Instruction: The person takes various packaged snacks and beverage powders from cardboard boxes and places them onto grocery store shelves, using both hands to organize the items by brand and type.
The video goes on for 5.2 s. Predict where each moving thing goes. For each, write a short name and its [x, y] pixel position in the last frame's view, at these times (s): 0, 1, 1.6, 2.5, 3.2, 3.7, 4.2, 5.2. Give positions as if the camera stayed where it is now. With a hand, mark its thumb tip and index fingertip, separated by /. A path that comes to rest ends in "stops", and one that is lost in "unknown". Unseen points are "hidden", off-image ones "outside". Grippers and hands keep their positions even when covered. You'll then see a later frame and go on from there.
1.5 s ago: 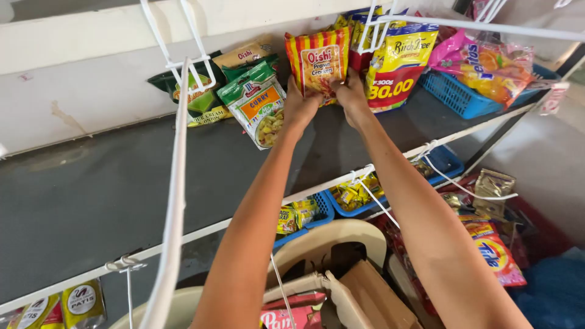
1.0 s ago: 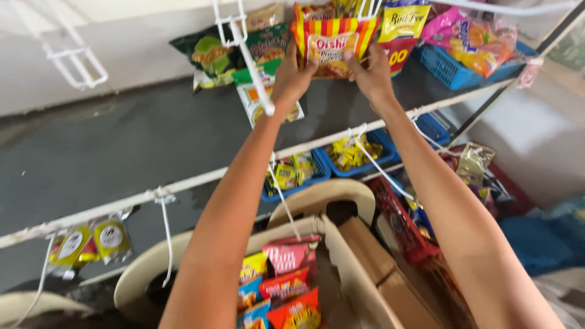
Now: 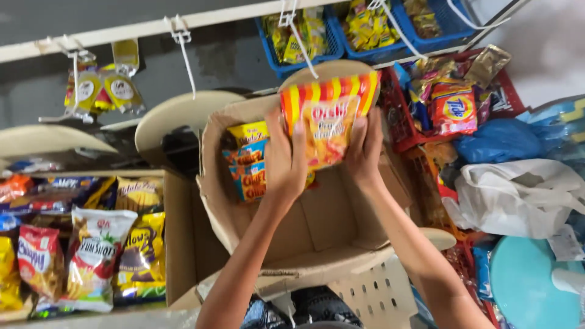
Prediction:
red and yellow striped Oishi prawn crackers bag: [327, 121] [257, 204] [250, 202] [254, 206] stops
green and white McCormick curry mix packet: outside outside outside outside outside outside outside [269, 180]
green Oishi Potato Fries bag: outside outside outside outside outside outside outside [382, 129]
left hand: [294, 121]/[278, 99] [243, 198]/[239, 192] [235, 199]/[230, 198] [237, 88]/[234, 73] outside outside outside [245, 185]/[250, 183]
right hand: [362, 117]/[356, 106] [266, 201]/[262, 191] [260, 210]/[264, 194] [289, 101]/[280, 88] outside outside outside [374, 136]/[408, 123]

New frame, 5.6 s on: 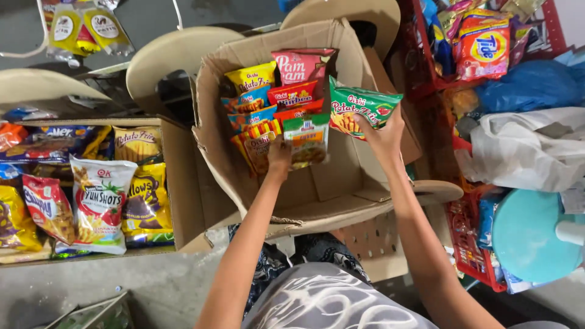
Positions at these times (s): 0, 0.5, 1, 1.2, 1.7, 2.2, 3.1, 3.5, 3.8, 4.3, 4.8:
green and white McCormick curry mix packet: [306, 139] [301, 129] [308, 128] [305, 129] [288, 119] stops
green Oishi Potato Fries bag: [362, 111] [327, 139] [315, 149] [313, 150] [308, 149] [308, 150] [277, 132] stops
left hand: [287, 141]/[285, 136] [281, 141]/[280, 132] [285, 143]/[287, 136] [285, 147]/[286, 138] [301, 156]/[295, 164] [306, 160]/[299, 164] outside outside outside outside outside
right hand: [355, 114]/[376, 96] [330, 141]/[338, 129] [319, 151]/[321, 136] [318, 152]/[320, 139] [314, 153]/[329, 140] [319, 159]/[329, 143] [321, 24]/[299, 15] outside outside outside outside

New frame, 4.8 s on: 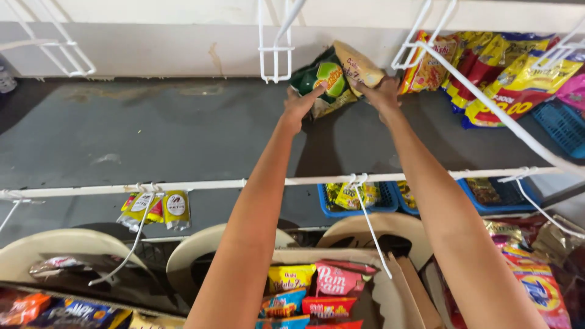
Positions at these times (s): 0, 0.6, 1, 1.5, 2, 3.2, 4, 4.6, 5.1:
dark green Piattos chips bag: [324, 82] [301, 123] outside outside outside outside stops
beige Oishi Potato Fries bag: [358, 68] [480, 256] outside outside outside outside outside hidden hidden
left hand: [325, 87]/[303, 84] [284, 107]/[267, 101] [242, 272]/[228, 246] outside outside outside outside unknown
right hand: [355, 85]/[369, 74] [385, 152]/[390, 131] [526, 292]/[517, 262] outside outside outside outside unknown

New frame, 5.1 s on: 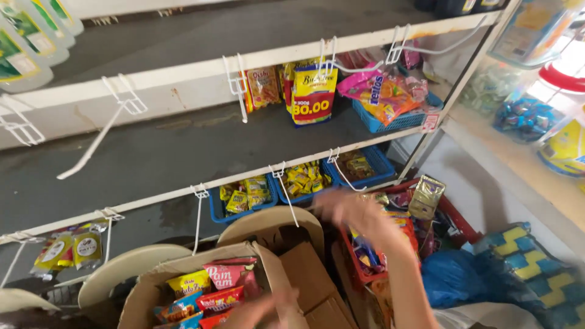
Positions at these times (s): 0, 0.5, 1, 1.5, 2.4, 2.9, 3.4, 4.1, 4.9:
yellow Birch Tree pouch with 80.00 label: [313, 94] [310, 93] [309, 98] [288, 111] [266, 112] [237, 210] [218, 303] outside outside
yellow Birch Tree pouch with SAVE label: [300, 71] [300, 71] [300, 71] [311, 86] [307, 105] [309, 176] [295, 235] outside outside
left hand: [276, 307]/[282, 278] [298, 116]/[289, 103] [310, 110]/[293, 94] [284, 109]/[278, 105] [255, 113]/[249, 108] [223, 202]/[224, 198] [208, 300]/[208, 293] outside outside
right hand: [340, 209]/[325, 208] [334, 79]/[341, 66] [326, 81]/[328, 73] [322, 74]/[323, 70] [315, 96]/[321, 85] [328, 154]/[340, 155] unknown

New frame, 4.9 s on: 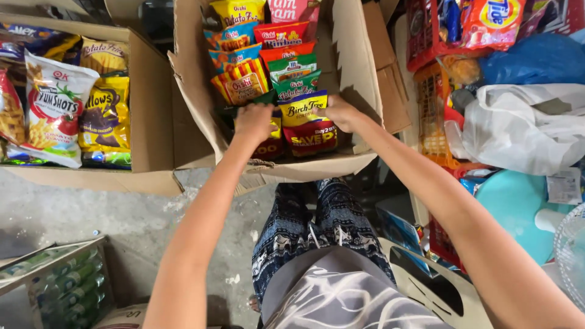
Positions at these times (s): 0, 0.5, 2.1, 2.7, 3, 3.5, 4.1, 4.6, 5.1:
left hand: [274, 129]/[270, 112] [266, 115]/[269, 109] unknown
right hand: [312, 112]/[309, 109] [309, 123]/[306, 115] [319, 88]/[315, 82] outside outside outside outside outside outside

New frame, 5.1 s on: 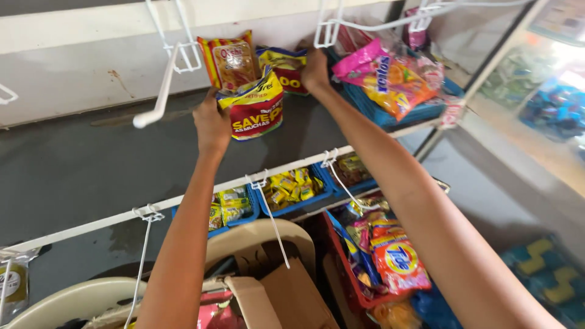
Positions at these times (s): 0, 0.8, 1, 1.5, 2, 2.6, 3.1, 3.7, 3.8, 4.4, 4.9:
yellow Birch Tree pouch with SAVE label: [253, 108] [186, 180] [161, 231] outside outside outside outside outside outside outside outside
yellow Birch Tree pouch with 80.00 label: [285, 71] [291, 125] [303, 158] [302, 327] outside outside outside outside outside outside outside
left hand: [230, 105]/[221, 85] [143, 188]/[136, 165] [117, 235]/[96, 218] outside outside outside outside outside outside outside outside
right hand: [288, 60]/[301, 50] [321, 115]/[317, 100] [336, 139]/[345, 127] [337, 276]/[357, 261] outside outside outside outside outside outside outside

